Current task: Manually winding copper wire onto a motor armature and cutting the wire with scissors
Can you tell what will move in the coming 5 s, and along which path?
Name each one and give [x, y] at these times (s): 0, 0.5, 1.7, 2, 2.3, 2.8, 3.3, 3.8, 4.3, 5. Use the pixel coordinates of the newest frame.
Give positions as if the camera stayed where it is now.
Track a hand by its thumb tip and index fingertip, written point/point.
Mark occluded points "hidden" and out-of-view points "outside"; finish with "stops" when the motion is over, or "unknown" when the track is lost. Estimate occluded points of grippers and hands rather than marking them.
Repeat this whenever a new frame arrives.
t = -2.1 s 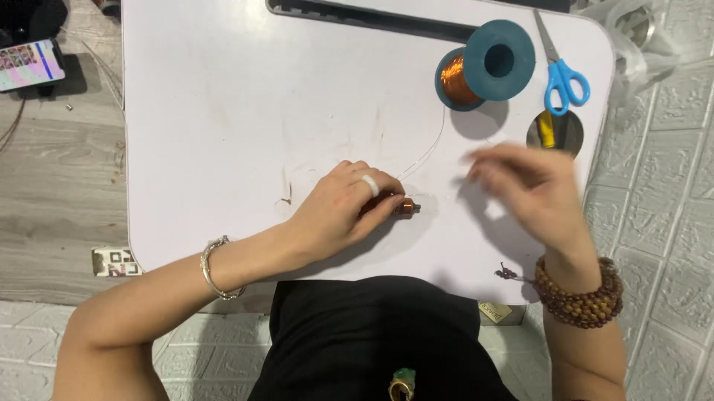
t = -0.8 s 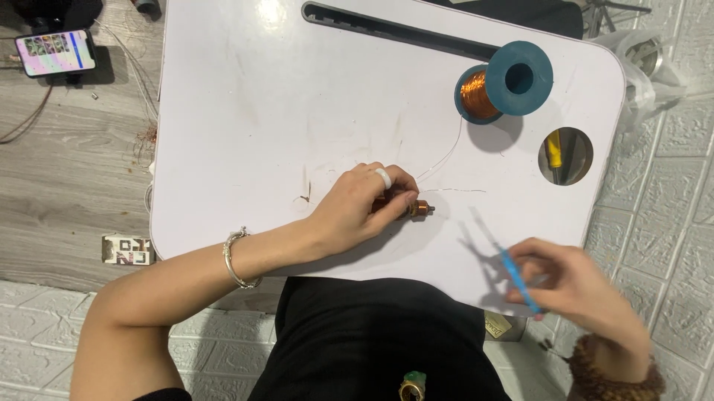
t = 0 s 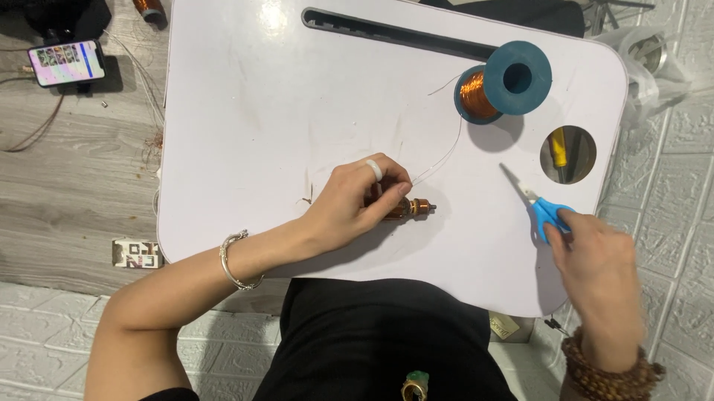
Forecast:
blue-handled scissors: [539, 206] [525, 187] [523, 181] stops
copper-wound motor armature: [396, 208] [397, 208] [388, 196] [391, 194] [400, 184] [402, 180] [402, 178] [410, 181] stops
thin copper wire strand: [443, 158] [444, 161] [436, 151] [443, 155] [447, 139] [456, 129] [459, 129] [472, 135] [470, 136] [479, 134]
left hand: [405, 190]/[404, 188] [404, 189]/[405, 187] [384, 219]/[369, 187] [387, 213]/[382, 181] [402, 210]/[404, 165] [397, 201]/[412, 152] [398, 200]/[411, 152] [405, 205]/[415, 151] [399, 206]/[412, 151] [391, 207]/[414, 152]
right hand: [552, 232]/[564, 213] [558, 197]/[566, 193] [408, 197]/[400, 191] [407, 194]/[411, 177] [427, 190]/[424, 193] [433, 199]/[427, 204] [424, 198]/[420, 200] [419, 201]/[421, 204] [414, 208]/[421, 203] [417, 212]/[424, 206]

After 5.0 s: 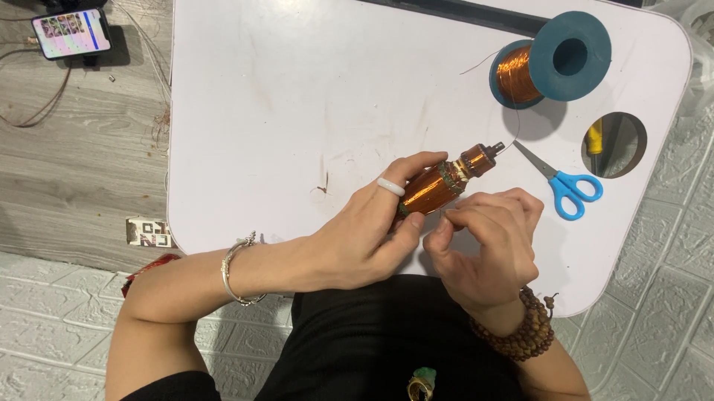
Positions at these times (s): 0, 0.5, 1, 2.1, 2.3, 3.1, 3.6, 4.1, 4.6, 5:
copper-wound motor armature: [433, 188] [433, 189] [434, 189] [424, 176] [426, 177] [426, 188] [426, 194] [426, 194] [432, 202] [434, 203]
thin copper wire strand: [517, 134] [519, 133] [521, 131] [497, 130] [500, 134] [511, 143] [516, 146] [518, 145] [521, 158] [518, 162]
left hand: [412, 215]/[441, 156] [415, 219]/[443, 156] [418, 214]/[443, 156] [403, 189]/[431, 146] [397, 199]/[434, 147] [430, 212]/[438, 157] [424, 220]/[443, 165] [424, 214]/[445, 169] [428, 227]/[449, 178] [428, 230]/[446, 179]
right hand: [439, 217]/[447, 213] [435, 215]/[446, 212] [443, 216]/[451, 214] [437, 201]/[443, 194] [438, 203]/[445, 198] [431, 214]/[439, 213] [429, 224]/[438, 215] [441, 226]/[446, 217] [450, 225]/[451, 219] [447, 223]/[447, 215]

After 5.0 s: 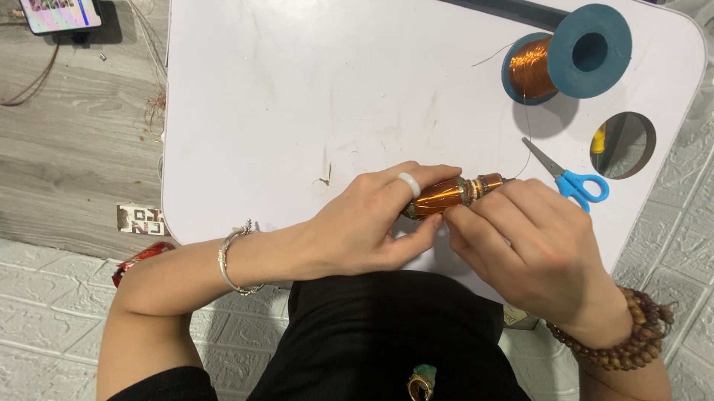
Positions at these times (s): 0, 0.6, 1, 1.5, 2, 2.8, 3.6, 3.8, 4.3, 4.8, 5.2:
copper-wound motor armature: [440, 197] [440, 197] [440, 198] [439, 193] [438, 188] [441, 187] [435, 187] [438, 185] [447, 183] stops
thin copper wire strand: [529, 156] [521, 153] [519, 152] [522, 153] [528, 138] [530, 139] [521, 137] [521, 133] stops
left hand: [433, 225]/[452, 173] [431, 222]/[449, 172] [430, 223]/[449, 172] [431, 216]/[450, 166] [436, 212]/[454, 156] [434, 216]/[459, 155] [428, 193]/[448, 153] [430, 189]/[447, 157] [431, 202]/[444, 188] [431, 196]/[440, 187] [430, 191]/[429, 186]
right hand: [452, 218]/[452, 209] [449, 209]/[455, 213] [453, 210]/[457, 212] [459, 216]/[452, 202] [447, 222]/[455, 211] [445, 220]/[453, 214] [447, 217]/[451, 207] [449, 218]/[452, 211] [446, 213]/[454, 206] [443, 208]/[452, 205] [463, 212]/[503, 181]

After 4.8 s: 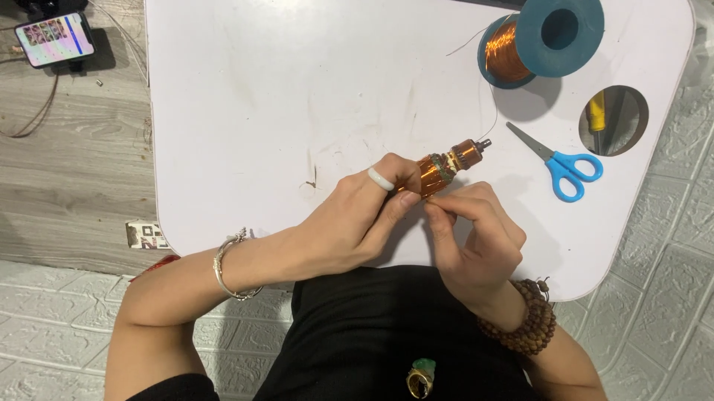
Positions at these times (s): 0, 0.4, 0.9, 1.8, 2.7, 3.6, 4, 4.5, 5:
copper-wound motor armature: [427, 177] [427, 180] [426, 176] [430, 195] [430, 210] [426, 225] [424, 229] [430, 213] [422, 195]
thin copper wire strand: [495, 120] [494, 123] [495, 118] [492, 121] [495, 139] [488, 147] [487, 152] [487, 139] [487, 139]
left hand: [410, 195]/[418, 186] [408, 190]/[409, 185] [405, 183]/[410, 183] [408, 199]/[411, 192] [417, 218]/[420, 213] [408, 198]/[414, 193] [402, 184]/[407, 174] [424, 239]/[429, 194] [421, 217]/[422, 175]
right hand: [427, 206]/[434, 203] [448, 209]/[481, 176] [435, 191]/[439, 195] [420, 217]/[432, 218] [424, 238]/[441, 208] [432, 248]/[447, 232] [429, 253]/[444, 244] [430, 229]/[454, 217] [446, 223]/[445, 190]

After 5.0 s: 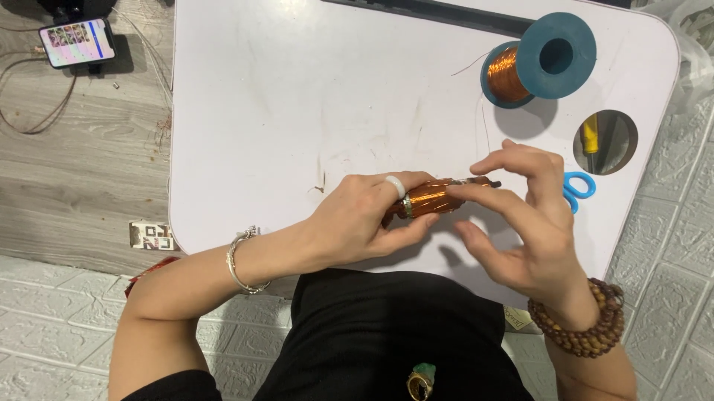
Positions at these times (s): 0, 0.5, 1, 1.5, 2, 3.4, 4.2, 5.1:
copper-wound motor armature: [430, 198] [434, 196] [433, 190] [431, 189] [419, 181] [408, 192] [400, 194] [430, 230]
thin copper wire strand: [486, 134] [483, 123] [484, 137] [484, 136] [487, 126] [535, 144] [526, 145] [496, 143]
left hand: [428, 219]/[430, 180] [432, 216]/[421, 170] [431, 211]/[422, 162] [429, 217]/[437, 160] [409, 192]/[434, 161] [392, 154]/[424, 179] [391, 154]/[409, 182] [415, 189]/[426, 213]
right hand: [451, 225]/[452, 194] [443, 219]/[444, 217] [545, 193]/[576, 186] [432, 210]/[443, 204] [487, 200]/[489, 187] [485, 157]/[455, 172] [473, 160]/[449, 176] [445, 160]/[433, 181]

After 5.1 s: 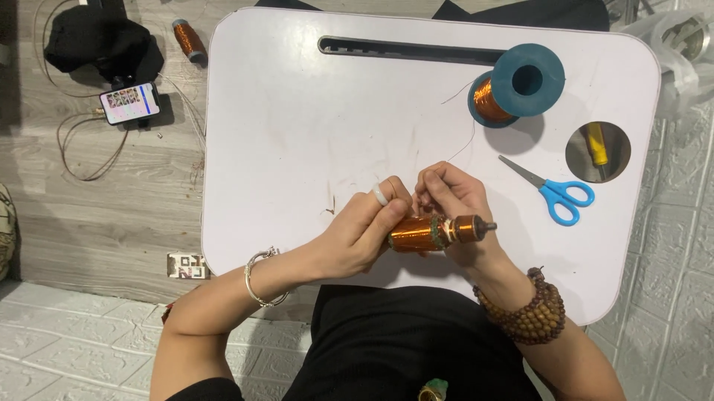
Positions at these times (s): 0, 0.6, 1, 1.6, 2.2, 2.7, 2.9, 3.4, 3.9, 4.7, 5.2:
copper-wound motor armature: [416, 234] [403, 219] [413, 222] [418, 200] [410, 196] [414, 199] [416, 201] [424, 202] [419, 197] stops
thin copper wire strand: [460, 150] [453, 147] [407, 150] [387, 121] [380, 120] [384, 115] [385, 115] [398, 133] [394, 135] [391, 129] [392, 130]
left hand: [399, 197]/[412, 219] [379, 184]/[398, 203] [396, 201]/[409, 212] [402, 200]/[415, 209] [387, 201]/[416, 168] [390, 207]/[423, 171] [390, 207]/[423, 173] [402, 215]/[427, 163] [400, 212]/[424, 163] stops
right hand: [429, 171]/[420, 191] [418, 181]/[414, 200] [445, 183]/[445, 170] [405, 206]/[408, 211] [404, 213]/[411, 217] [419, 228]/[407, 233] [417, 247]/[403, 248] [443, 235]/[445, 231] [450, 221]/[450, 215] [436, 223]/[438, 215] [435, 223]/[439, 215]

